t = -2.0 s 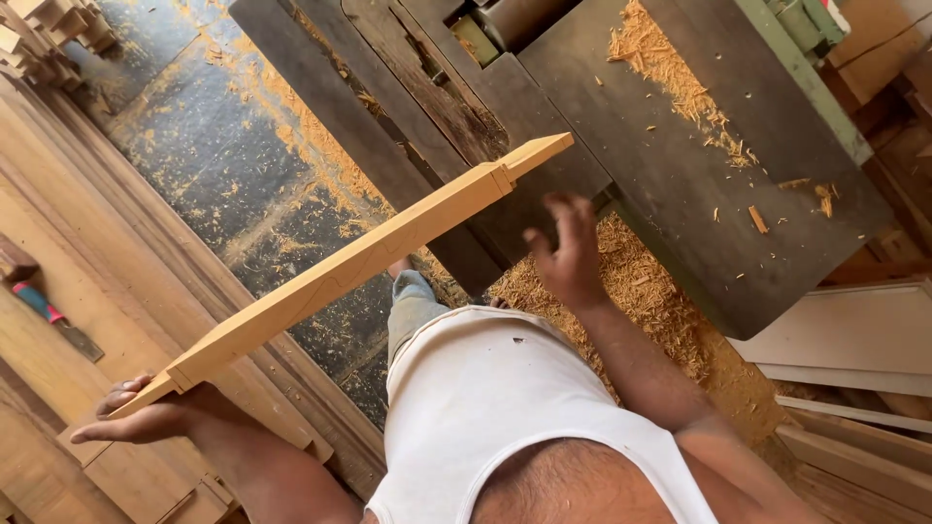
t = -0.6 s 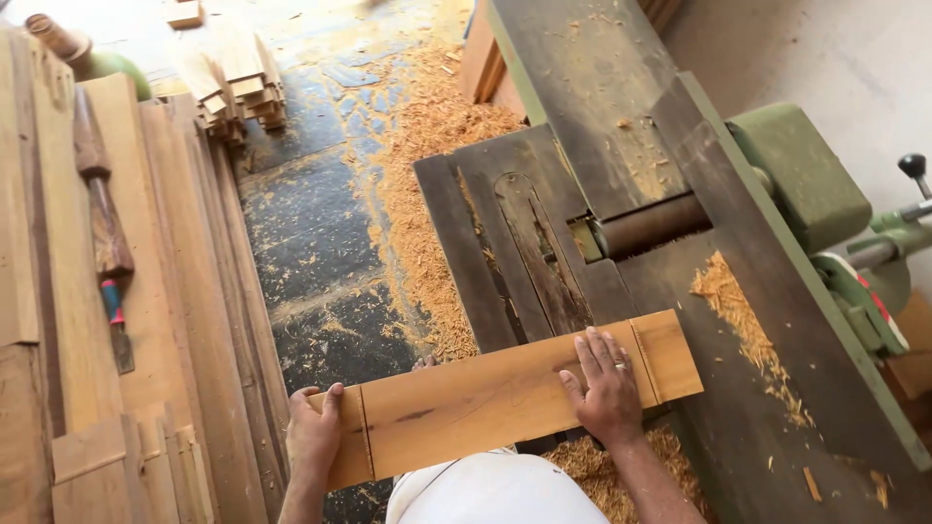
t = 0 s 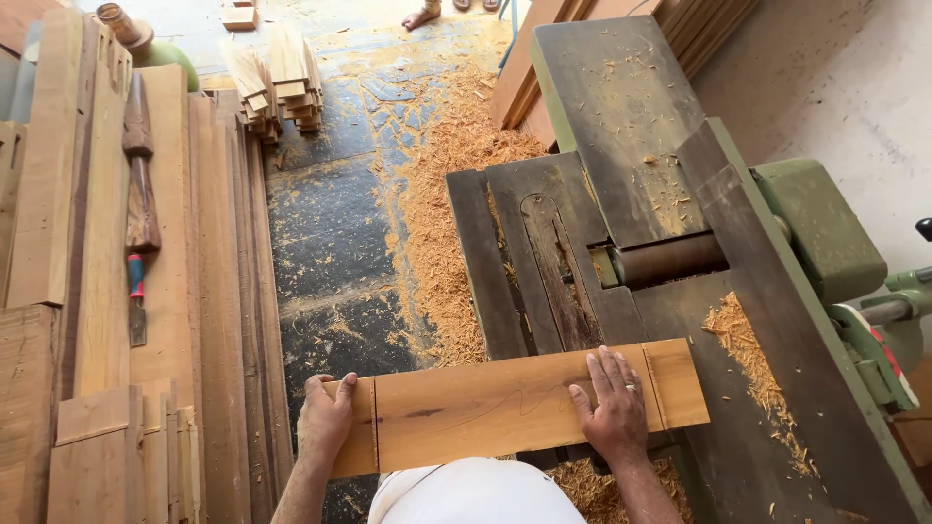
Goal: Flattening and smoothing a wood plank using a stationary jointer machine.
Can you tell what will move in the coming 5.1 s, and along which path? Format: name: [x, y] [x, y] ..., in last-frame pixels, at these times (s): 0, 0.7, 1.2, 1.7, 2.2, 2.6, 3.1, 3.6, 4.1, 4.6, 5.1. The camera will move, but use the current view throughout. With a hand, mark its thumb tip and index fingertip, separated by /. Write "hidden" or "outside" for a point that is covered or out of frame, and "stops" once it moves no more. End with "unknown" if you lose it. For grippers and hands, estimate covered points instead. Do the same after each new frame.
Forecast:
long wooden plank with tenon ends: [510, 406] [510, 405] [500, 394] [509, 391] [507, 386] [512, 389] [497, 370] [500, 354] [501, 344] [505, 337] [492, 314]
left hand: [350, 375]/[325, 381] [353, 365]/[327, 363] [350, 363]/[324, 356] [352, 364]/[334, 360] [351, 359]/[332, 354] [355, 360]/[336, 353] [336, 356]/[308, 345] [339, 342]/[313, 337] [339, 334]/[314, 329] [336, 333]/[316, 327] [340, 309]/[322, 308]
right hand: [573, 388]/[594, 356] [573, 380]/[592, 348] [569, 377]/[589, 347] [569, 372]/[588, 340] [569, 369]/[587, 337] [572, 372]/[592, 341] [561, 346]/[595, 311] [558, 328]/[593, 292] [559, 321]/[594, 284] [554, 308]/[588, 273] [553, 278]/[582, 243]

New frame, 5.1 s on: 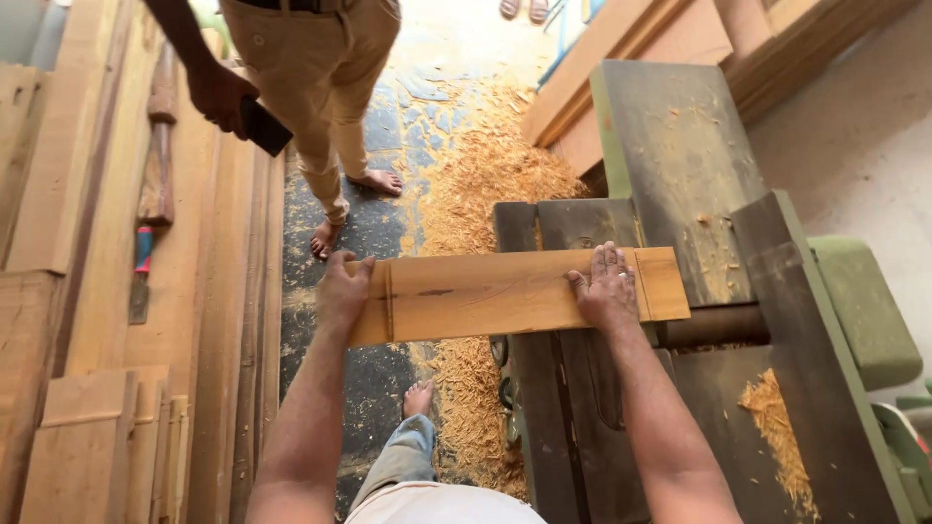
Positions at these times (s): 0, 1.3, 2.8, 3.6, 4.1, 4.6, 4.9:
long wooden plank with tenon ends: [510, 293] [487, 369] [493, 327] [492, 321] [495, 304] [493, 275] [454, 289]
left hand: [371, 259]/[352, 258] [326, 338]/[305, 330] [324, 298]/[312, 293] [341, 284]/[331, 285] [339, 279]/[329, 281] [334, 273]/[318, 273] [261, 305]/[260, 326]
right hand: [572, 270]/[604, 244] [558, 357]/[590, 339] [557, 304]/[589, 286] [553, 303]/[588, 281] [553, 284]/[586, 262] [547, 241]/[574, 214] [516, 282]/[545, 247]

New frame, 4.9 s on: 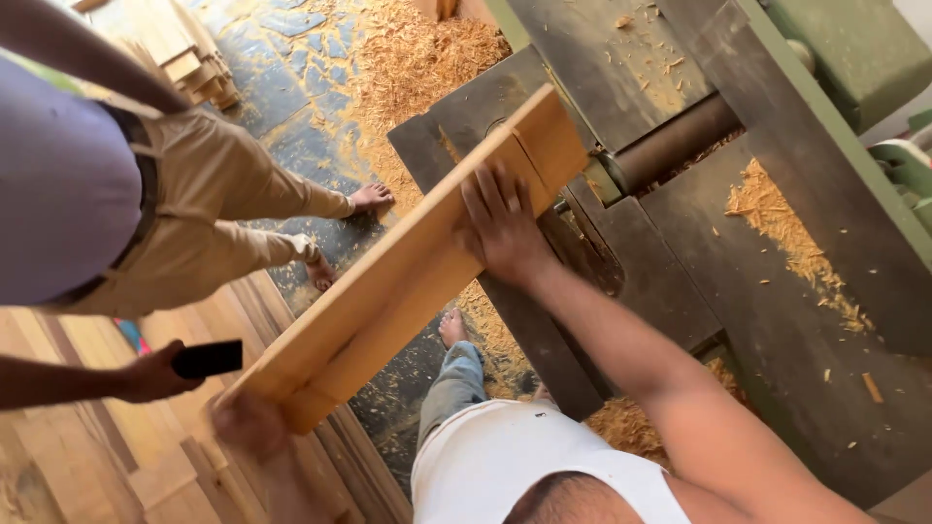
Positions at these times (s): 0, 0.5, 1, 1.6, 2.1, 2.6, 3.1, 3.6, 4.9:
long wooden plank with tenon ends: [408, 269] [400, 308] [351, 335] [350, 362] [395, 430] [414, 347] [351, 392] [229, 467] outside
left hand: [242, 378]/[261, 389] [200, 497]/[235, 456] [183, 465]/[213, 426] [196, 471]/[230, 439] [328, 495]/[314, 500] [333, 432]/[331, 433] [311, 507]/[310, 500] outside outside
right hand: [457, 235]/[466, 185] [455, 270]/[442, 247] [471, 260]/[456, 255] [480, 274]/[473, 260] [495, 299]/[476, 280] [512, 298]/[516, 297] [420, 294]/[415, 293] [314, 355]/[316, 361] [410, 323]/[419, 311]

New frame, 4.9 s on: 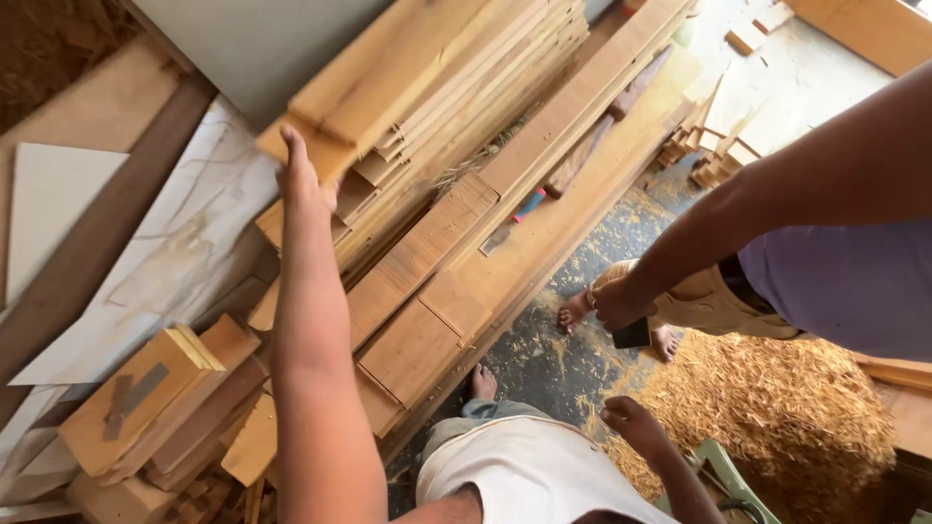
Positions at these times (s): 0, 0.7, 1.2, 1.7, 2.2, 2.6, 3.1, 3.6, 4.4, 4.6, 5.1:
long wooden plank with tenon ends: [400, 58] outside outside outside hidden hidden hidden hidden hidden hidden hidden
short wooden plank with two cross grooves: [412, 349] [431, 272] [413, 241] [418, 274] [541, 427] outside outside outside outside outside outside
left hand: [282, 130]/[303, 142] [377, 318]/[355, 325] [375, 281]/[364, 280] [377, 315]/[376, 316] unknown
right hand: [601, 412]/[603, 405] [597, 427]/[608, 418] [589, 428]/[600, 421] [574, 522]/[585, 521] outside outside outside outside outside outside outside

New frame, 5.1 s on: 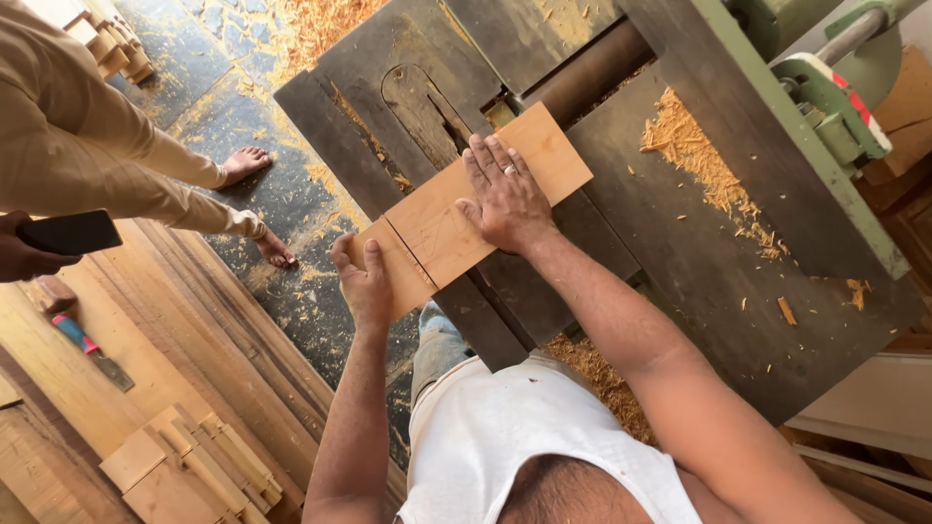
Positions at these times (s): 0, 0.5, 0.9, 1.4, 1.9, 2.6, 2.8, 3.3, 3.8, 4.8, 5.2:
short wooden plank with two cross grooves: [463, 210] [458, 203] [453, 196] [445, 184] [441, 176] [423, 209] [399, 252] [387, 259] [408, 274] [426, 311] [494, 288]
left hand: [371, 244]/[350, 237] [366, 237]/[345, 228] [362, 228]/[341, 219] [353, 218]/[331, 211] [348, 212]/[326, 205] [331, 249]/[296, 240] [313, 296]/[272, 300] [300, 333]/[290, 315] [322, 350]/[310, 333] [334, 366]/[319, 352] [406, 328]/[376, 301]
right hand: [460, 203]/[471, 149] [454, 193]/[464, 139] [451, 185]/[461, 132] [439, 171]/[449, 118] [432, 162]/[441, 109] [431, 206]/[430, 157] [518, 242]/[528, 212] [535, 269]/[552, 273] [541, 206]/[565, 169] [545, 259]/[551, 247] [510, 286]/[521, 250]

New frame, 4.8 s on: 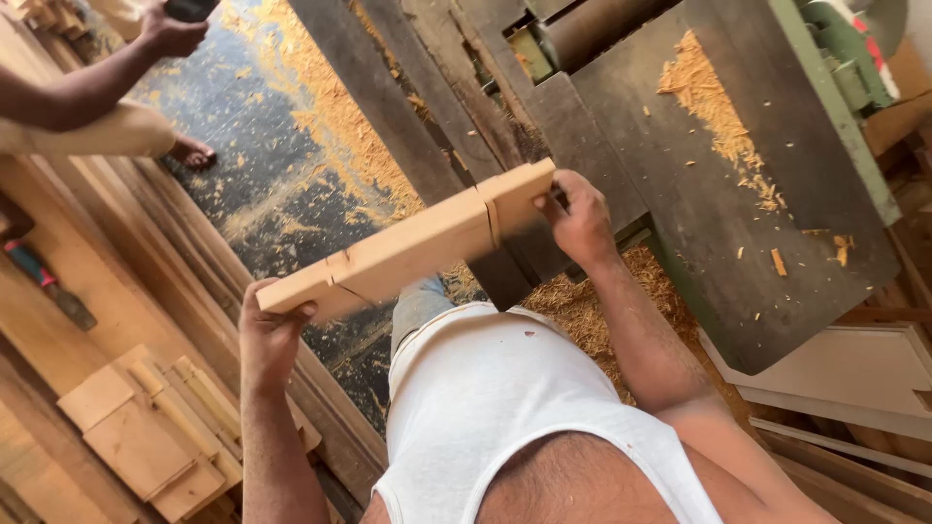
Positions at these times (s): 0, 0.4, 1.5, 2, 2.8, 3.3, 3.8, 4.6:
short wooden plank with two cross grooves: [411, 245] [482, 224] [473, 142] [467, 127] [451, 97] [444, 92] [449, 192] [344, 236]
left hand: [313, 299]/[296, 283] [389, 264]/[357, 237] [372, 168]/[358, 170] [363, 155]/[349, 158] [347, 131]/[333, 136] [340, 129]/[325, 133] [344, 250]/[331, 237] [212, 299]/[213, 302]
right hand: [537, 194]/[543, 182] [499, 222]/[512, 183] [469, 134]/[485, 76] [460, 115]/[475, 57] [444, 82]/[458, 22] [435, 72]/[446, 13] [447, 191]/[457, 137] [500, 276]/[504, 232]

